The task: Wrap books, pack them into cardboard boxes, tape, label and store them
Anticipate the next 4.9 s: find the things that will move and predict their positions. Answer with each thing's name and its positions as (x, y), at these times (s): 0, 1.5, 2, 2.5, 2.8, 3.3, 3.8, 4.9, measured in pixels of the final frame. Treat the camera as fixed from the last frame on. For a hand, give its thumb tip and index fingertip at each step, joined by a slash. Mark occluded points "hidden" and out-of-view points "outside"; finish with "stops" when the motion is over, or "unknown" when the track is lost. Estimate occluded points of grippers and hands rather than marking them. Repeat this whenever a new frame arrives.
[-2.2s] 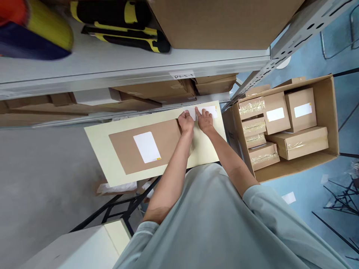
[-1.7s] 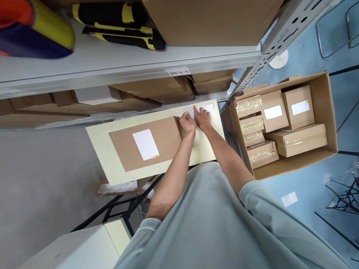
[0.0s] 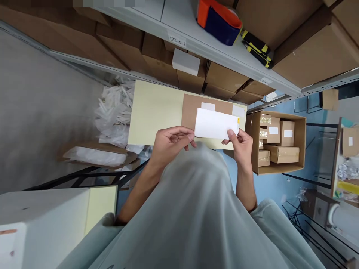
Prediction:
white label with yellow mark: (217, 125) (212, 135) (204, 119) (206, 122) (212, 125) (203, 135) (211, 116) (207, 114)
right hand: (228, 129)/(225, 135) (218, 139)/(216, 142) (208, 138)/(205, 135) (213, 140)/(211, 135) (219, 129)/(217, 132) (214, 142)/(212, 145) (217, 119)/(217, 122) (210, 123)/(213, 120)

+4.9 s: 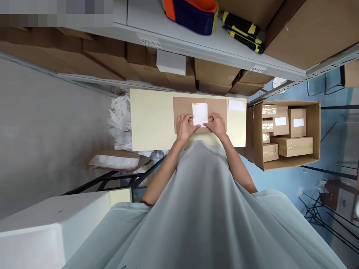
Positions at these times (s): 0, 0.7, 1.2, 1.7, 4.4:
brown cardboard box: (200, 115) (200, 115) (200, 115) (196, 120) (299, 119)
white label with yellow mark: (200, 114) (200, 114) (200, 116) (196, 103) (331, 124)
left hand: (199, 124)/(194, 118) (199, 118)/(199, 106) (175, 123)/(166, 113) (175, 128)/(167, 117) (298, 135)/(294, 130)
right hand: (204, 122)/(207, 119) (202, 115)/(204, 103) (226, 129)/(229, 122) (224, 129)/(223, 122) (317, 132)/(315, 129)

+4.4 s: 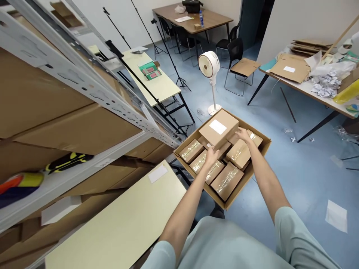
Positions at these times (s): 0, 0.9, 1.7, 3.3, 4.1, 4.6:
white label with yellow mark: (218, 126) (218, 134) stops
left hand: (219, 150)/(216, 147) outside unknown
right hand: (233, 130)/(234, 127) outside unknown

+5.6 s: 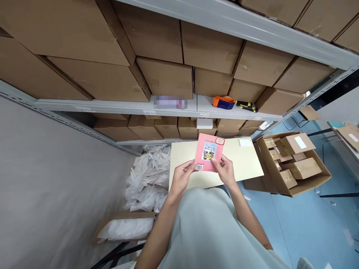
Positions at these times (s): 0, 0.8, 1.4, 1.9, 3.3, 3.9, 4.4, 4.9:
blue illustrated children's book: (209, 153) (206, 141) (208, 144) (207, 152) (184, 157) (184, 152) stops
left hand: (197, 162)/(200, 160) (203, 156)/(203, 149) (200, 152)/(199, 149) (214, 162)/(210, 151) (178, 166)/(179, 160) (177, 178)/(178, 172) (178, 194)/(177, 185) unknown
right hand: (211, 158)/(208, 155) (209, 145)/(205, 147) (210, 146)/(209, 141) unknown

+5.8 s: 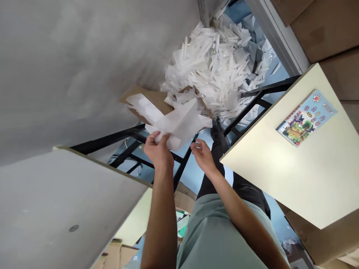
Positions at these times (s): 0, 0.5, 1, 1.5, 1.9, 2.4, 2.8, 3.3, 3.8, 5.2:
blue illustrated children's book: (306, 118) (306, 118) (306, 118) (306, 118) (306, 118) (306, 118) (306, 118) (306, 118) (306, 118) (341, 183)
translucent white wrapping sheet: (179, 124) (192, 142) (308, 168) (322, 168) (315, 162) (320, 162) (324, 167) (316, 162) (312, 163) (304, 154)
left hand: (167, 133)/(160, 133) (176, 151)/(165, 146) (336, 176)/(316, 168) (332, 166)/(319, 158) (316, 161)/(316, 157) (318, 154)/(322, 151) (336, 163)/(332, 157) (330, 177)/(325, 179) (300, 167)/(299, 172) (332, 183)/(324, 177)
right hand: (189, 144)/(193, 139) (222, 150)/(219, 140) (309, 186)/(316, 176) (334, 187)/(327, 183) (341, 184)/(332, 178) (344, 182)/(336, 186) (344, 186)/(343, 184) (329, 166)/(328, 167) (319, 165)/(330, 159) (338, 191)/(335, 186)

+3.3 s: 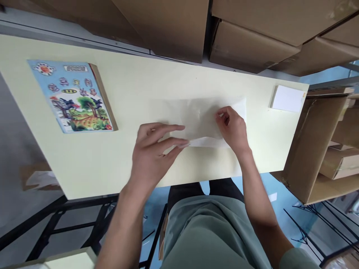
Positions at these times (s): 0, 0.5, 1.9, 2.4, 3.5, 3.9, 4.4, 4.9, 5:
blue illustrated children's book: (74, 97) (74, 97) (227, 129) (223, 124) (235, 126) (231, 125) (231, 127) (198, 131) (182, 132)
translucent white wrapping sheet: (199, 122) (201, 124) (190, 121) (190, 121) (224, 113) (224, 122) (224, 124) (190, 124) (178, 125)
left hand: (187, 140)/(188, 144) (163, 148)/(171, 153) (215, 137)/(213, 134) (212, 134)/(210, 128) (244, 137)/(242, 136) (237, 135)/(234, 126) (224, 126)/(214, 129) (194, 137)/(186, 132) (177, 138)/(175, 131)
right hand: (217, 115)/(218, 117) (195, 125)/(208, 108) (238, 139)/(237, 133) (238, 133)/(233, 127) (245, 133)/(234, 130) (242, 125)/(241, 135) (241, 126)/(240, 132) (219, 136)/(215, 129) (204, 136)/(200, 131)

